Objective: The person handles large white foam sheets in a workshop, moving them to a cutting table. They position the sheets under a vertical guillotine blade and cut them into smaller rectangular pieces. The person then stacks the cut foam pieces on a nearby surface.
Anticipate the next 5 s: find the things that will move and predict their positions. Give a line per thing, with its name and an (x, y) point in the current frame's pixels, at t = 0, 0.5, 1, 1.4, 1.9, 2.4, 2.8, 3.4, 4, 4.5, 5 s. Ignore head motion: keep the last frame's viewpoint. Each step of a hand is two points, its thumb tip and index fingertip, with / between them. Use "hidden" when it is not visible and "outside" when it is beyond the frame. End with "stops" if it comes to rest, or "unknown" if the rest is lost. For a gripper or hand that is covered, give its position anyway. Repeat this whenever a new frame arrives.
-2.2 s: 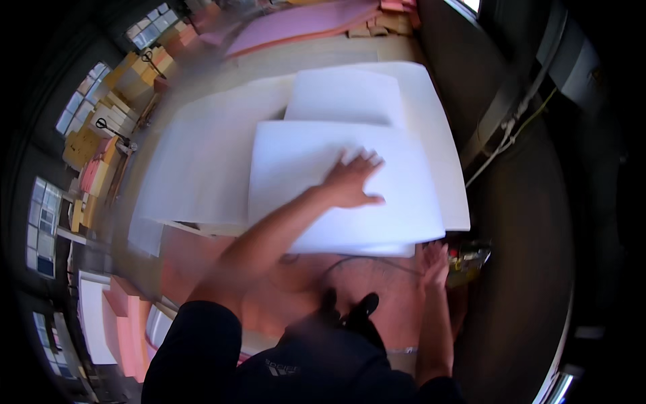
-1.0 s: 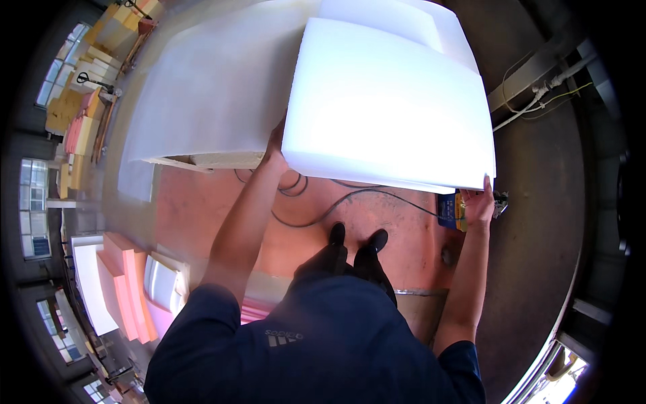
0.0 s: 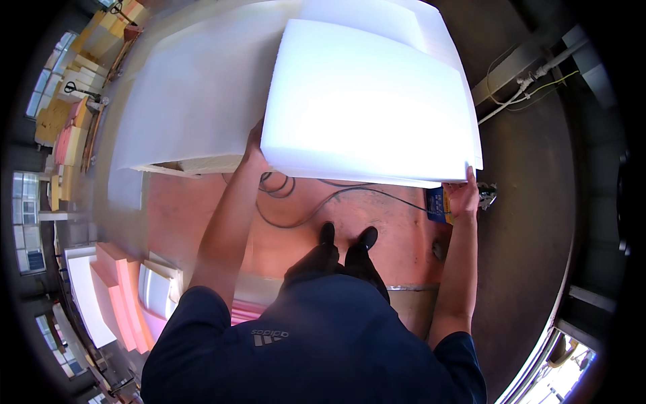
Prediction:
green and silver spray gun: (487, 196) (487, 196) (487, 196) (488, 190) (513, 200) (467, 278) (420, 282) (433, 293) (407, 295) (373, 292) (349, 297)
left hand: (274, 114)/(284, 117) (255, 125)/(273, 119) (255, 222)/(249, 223) (333, 237)/(323, 237) (331, 245)/(322, 239) (271, 262)/(267, 257) (257, 279)/(254, 275) (266, 282)/(264, 277) (269, 289)/(264, 287) (264, 296)/(258, 287) (264, 299)/(257, 290)
right hand: (472, 169)/(461, 165) (465, 179)/(455, 171) (456, 219)/(454, 222) (466, 198)/(463, 205) (483, 205)/(486, 203) (458, 271)/(466, 268) (411, 269)/(412, 269) (421, 276)/(425, 274) (399, 278)/(405, 275) (373, 276)/(380, 272) (354, 280)/(362, 275)

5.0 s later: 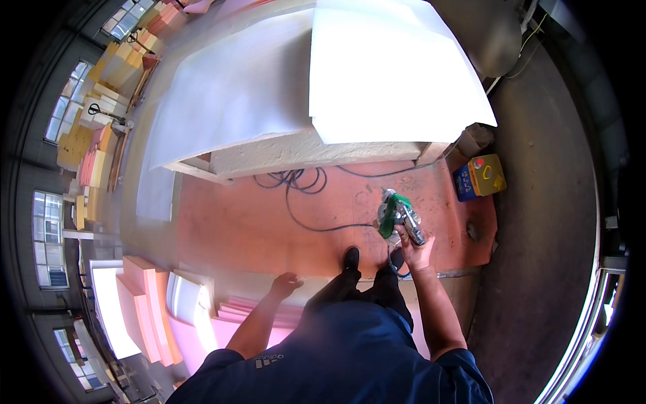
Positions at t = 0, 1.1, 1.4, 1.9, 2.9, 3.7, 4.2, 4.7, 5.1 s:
green and silver spray gun: (398, 216) (414, 229) (425, 229) (447, 231) (471, 224) (424, 216) (399, 217) (439, 226) (469, 236)
left hand: (303, 283)/(294, 276) (306, 282)/(298, 273) (309, 280)/(301, 271) (313, 275)/(306, 268) (318, 269)/(311, 264) (312, 279)/(304, 272) (307, 283)/(298, 275) (315, 273)/(307, 264) (318, 269)/(311, 262)
right hand: (397, 228)/(405, 224) (414, 236)/(419, 231) (424, 236)/(430, 232) (447, 237)/(452, 235) (471, 231)/(475, 229) (424, 226)/(430, 221) (399, 229)/(406, 221) (439, 235)/(445, 231) (470, 242)/(476, 238)

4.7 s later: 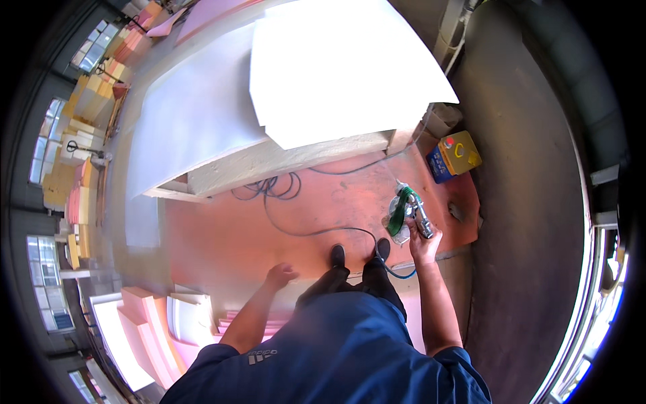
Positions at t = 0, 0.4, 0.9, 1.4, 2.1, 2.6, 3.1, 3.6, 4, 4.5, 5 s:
green and silver spray gun: (407, 212) (441, 217) (385, 221) (406, 217) (432, 192) (406, 200) (416, 172) (434, 170) (445, 165) (443, 160) (422, 160)
left hand: (297, 275)/(290, 268) (300, 271)/(293, 265) (299, 277)/(292, 271) (299, 279)/(291, 272) (296, 268)/(293, 268) (298, 261)/(292, 253) (297, 107)/(290, 73) (295, 109)/(287, 76) (290, 107)/(281, 73) (277, 123)/(264, 104) (262, 211)/(250, 205)
right hand: (408, 221)/(415, 216) (443, 223)/(450, 218) (385, 230)/(392, 224) (407, 223)/(414, 219) (432, 202)/(438, 197) (408, 206)/(411, 206) (418, 175)/(423, 177) (436, 171)/(440, 172) (448, 167)/(452, 166) (445, 164)/(449, 165) (423, 164)/(428, 161)

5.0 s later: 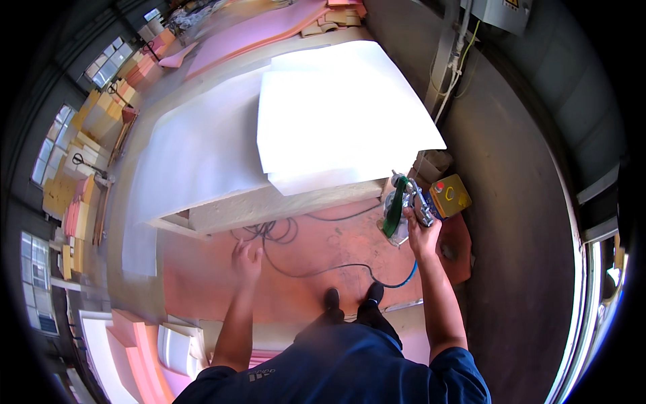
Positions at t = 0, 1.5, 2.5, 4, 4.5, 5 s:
green and silver spray gun: (405, 205) (330, 215) (376, 229) (372, 225) (398, 234) (393, 248)
left hand: (259, 250)/(248, 244) (274, 323)/(264, 318) (276, 314)/(264, 307) (281, 309)/(270, 303) (282, 310)/(271, 303) (285, 304)/(275, 294)
right hand: (405, 209)/(411, 205) (336, 219)/(343, 209) (379, 232)/(386, 229) (376, 234)/(382, 230) (403, 240)/(408, 235) (397, 253)/(403, 248)

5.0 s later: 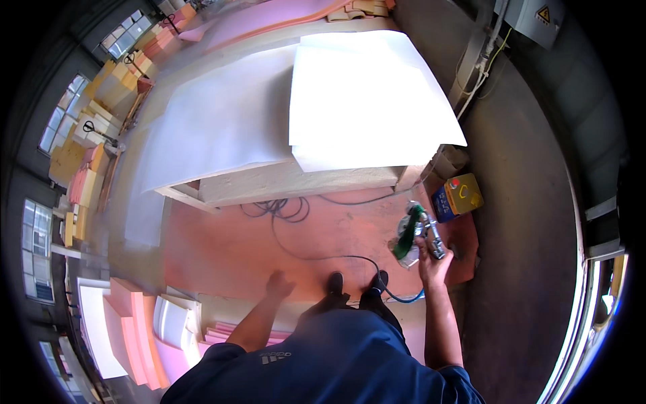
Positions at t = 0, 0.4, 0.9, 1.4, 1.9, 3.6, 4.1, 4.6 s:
green and silver spray gun: (416, 233) (382, 222) (399, 241) (444, 243) (454, 217) (476, 182) hidden hidden
left hand: (293, 284)/(284, 272) (288, 293)/(278, 286) (295, 284)/(286, 276) (290, 273)/(284, 269) (290, 265)/(282, 259) (328, 289)/(315, 285) (263, 309)/(254, 313) (217, 320)/(219, 328)
right hand: (419, 239)/(424, 235) (388, 235)/(394, 233) (399, 253)/(406, 245) (445, 248)/(445, 249) (461, 214)/(455, 221) (454, 213)/(462, 218) (345, 235)/(344, 231) (254, 241)/(255, 237)

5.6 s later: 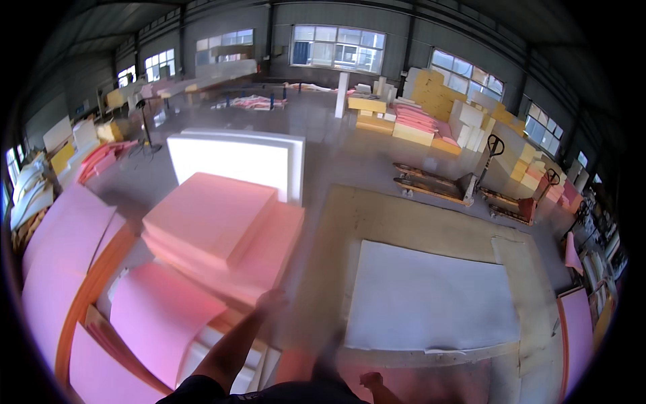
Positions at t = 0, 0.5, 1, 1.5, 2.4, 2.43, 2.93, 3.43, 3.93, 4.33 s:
left hand: (282, 306)/(276, 294) (237, 329)/(233, 325) (290, 212)/(283, 212) (308, 181)/(302, 182) (327, 68)/(336, 70) (326, 69)/(334, 70) (305, 83)/(306, 83) (309, 83)/(309, 83) (297, 105)/(296, 106) (285, 112)/(283, 114)
right hand: (357, 383)/(361, 382) (372, 286)/(374, 290) (363, 257)/(364, 258) (368, 210)/(369, 212) (351, 167)/(351, 169) (350, 167)/(350, 169) (326, 123)/(326, 123) (332, 134)/(333, 134) (325, 114)/(326, 114) (327, 113)/(328, 114)

